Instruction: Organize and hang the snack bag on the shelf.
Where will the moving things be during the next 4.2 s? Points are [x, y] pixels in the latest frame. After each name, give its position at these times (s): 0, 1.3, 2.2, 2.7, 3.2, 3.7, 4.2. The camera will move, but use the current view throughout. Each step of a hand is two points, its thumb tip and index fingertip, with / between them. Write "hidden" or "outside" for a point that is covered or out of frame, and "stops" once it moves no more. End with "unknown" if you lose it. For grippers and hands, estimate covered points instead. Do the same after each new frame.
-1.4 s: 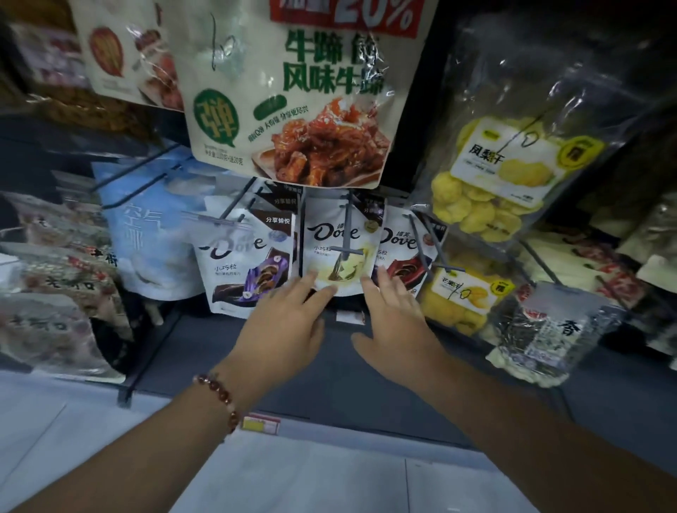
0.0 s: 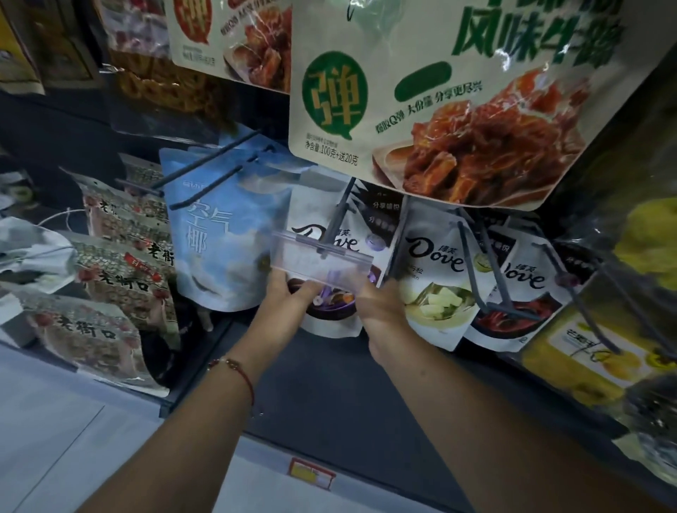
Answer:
beef tendon snack bag with green lettering: [465, 79] [465, 79] [488, 23] [472, 39] [487, 15] stops

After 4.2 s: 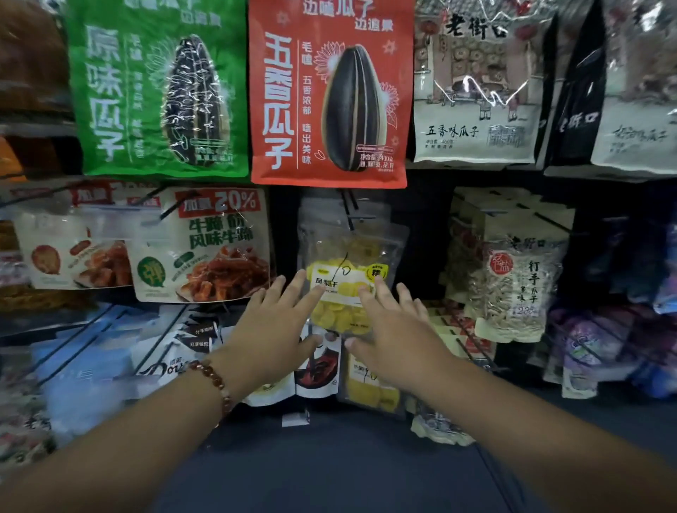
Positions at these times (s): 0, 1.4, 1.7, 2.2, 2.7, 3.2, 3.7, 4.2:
clear bag of yellow dried pineapple: [349, 273] [343, 249] stops
left hand: [324, 330]/[324, 275] [327, 259]/[302, 257] [322, 274]/[302, 270] [312, 311]/[285, 278] [134, 380]/[103, 326] outside [316, 489]/[299, 423] [368, 399]/[366, 369]
right hand: [345, 330]/[359, 277] [360, 257]/[371, 268] [364, 274]/[377, 274] [358, 308]/[372, 291] [257, 352]/[287, 299] [273, 449]/[287, 368] [375, 486]/[377, 420] [394, 404]/[396, 393]

